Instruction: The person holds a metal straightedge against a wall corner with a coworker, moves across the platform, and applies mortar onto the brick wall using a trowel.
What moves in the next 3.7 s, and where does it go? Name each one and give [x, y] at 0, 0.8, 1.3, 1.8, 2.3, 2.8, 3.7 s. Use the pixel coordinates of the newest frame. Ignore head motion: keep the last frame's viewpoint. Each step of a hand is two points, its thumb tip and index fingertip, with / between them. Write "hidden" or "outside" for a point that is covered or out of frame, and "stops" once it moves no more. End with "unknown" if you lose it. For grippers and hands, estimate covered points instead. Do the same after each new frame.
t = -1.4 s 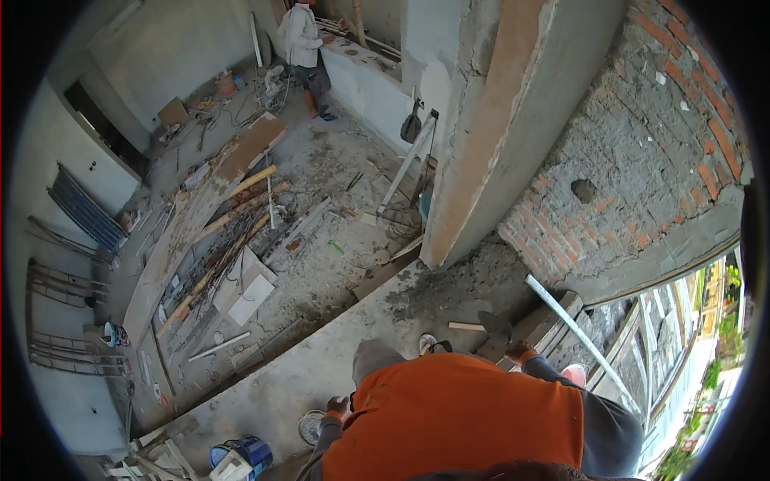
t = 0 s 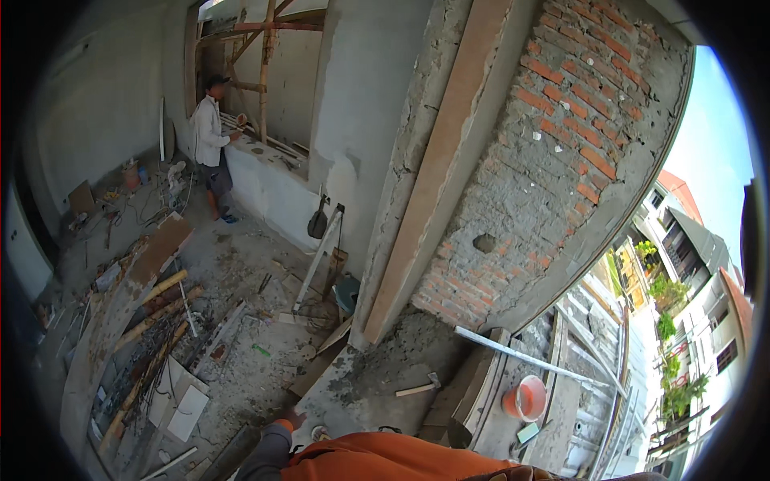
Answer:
metal trowel with wooden handle: hidden hidden hidden hidden [422, 383] [404, 304] [431, 256]
left hand: [302, 413]/[290, 408] [352, 337]/[341, 316] [466, 147]/[447, 105] [466, 153]/[450, 118] [470, 160]/[446, 120] [458, 150]/[445, 120] [451, 148]/[453, 128]
right hand: [447, 453]/[459, 453] outside [430, 471]/[439, 475] outside [408, 408]/[415, 409] [396, 324]/[394, 327] [427, 294]/[424, 291]

